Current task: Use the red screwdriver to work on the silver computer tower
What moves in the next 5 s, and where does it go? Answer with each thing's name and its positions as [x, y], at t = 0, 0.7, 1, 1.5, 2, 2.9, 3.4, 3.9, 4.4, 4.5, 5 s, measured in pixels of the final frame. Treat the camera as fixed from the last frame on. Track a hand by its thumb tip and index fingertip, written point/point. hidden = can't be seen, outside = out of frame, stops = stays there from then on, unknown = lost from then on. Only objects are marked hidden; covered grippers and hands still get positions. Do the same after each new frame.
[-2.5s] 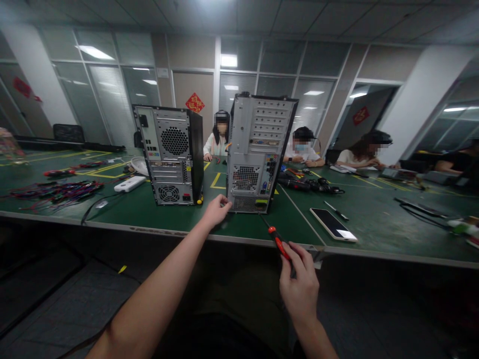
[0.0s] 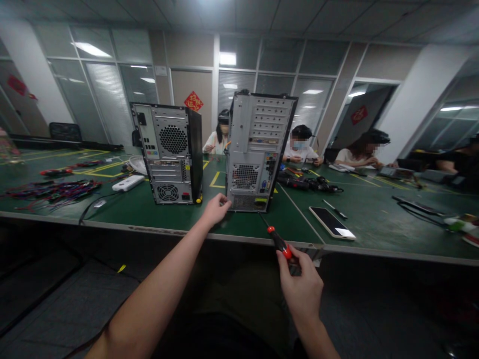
right hand: [281, 253]/[285, 246] [278, 253]/[282, 246] [282, 254]/[280, 242] [284, 254]/[281, 240] [282, 253]/[283, 242] [278, 246]/[279, 237] [272, 238]/[278, 239] [278, 234]/[286, 240] [277, 245]/[278, 238] [276, 246]/[278, 237] [278, 247]/[284, 238]

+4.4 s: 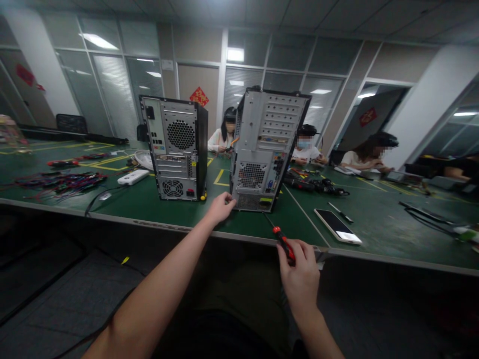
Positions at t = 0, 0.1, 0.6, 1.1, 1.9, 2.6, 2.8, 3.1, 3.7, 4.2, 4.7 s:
right hand: [282, 246]/[283, 239] [282, 247]/[283, 238] [283, 248]/[290, 239] [283, 248]/[288, 241] [288, 248]/[292, 237] [286, 250]/[289, 239] [286, 250]/[286, 239] [280, 243]/[284, 238] [275, 238]/[282, 240] [280, 234]/[284, 245] [282, 233]/[284, 246]

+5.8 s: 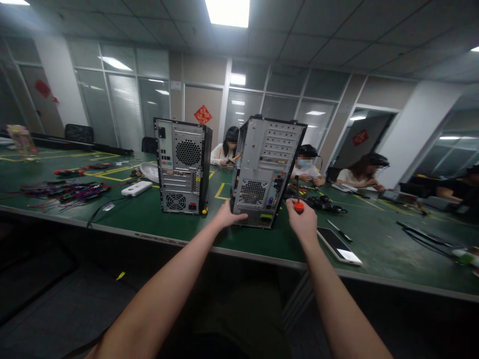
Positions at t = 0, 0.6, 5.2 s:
red and black screwdriver: [299, 205] [284, 188] [295, 224]
silver computer tower: [264, 173] [265, 171] [287, 175]
black-sided computer tower: [183, 167] [183, 167] [221, 173]
yellow and black screwdriver: [205, 209] [205, 209] [244, 200]
right hand: [285, 198]/[287, 204] [280, 193]/[281, 193] [233, 207]/[233, 204]

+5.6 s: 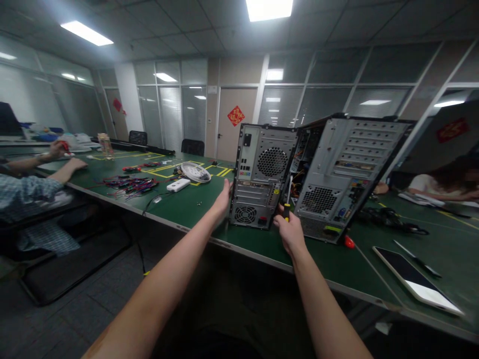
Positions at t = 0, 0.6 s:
yellow and black screwdriver: [287, 211] [292, 235]
left hand: [228, 178]/[239, 185] [210, 200]/[200, 201]
right hand: [274, 213]/[272, 209] [283, 231]/[285, 240]

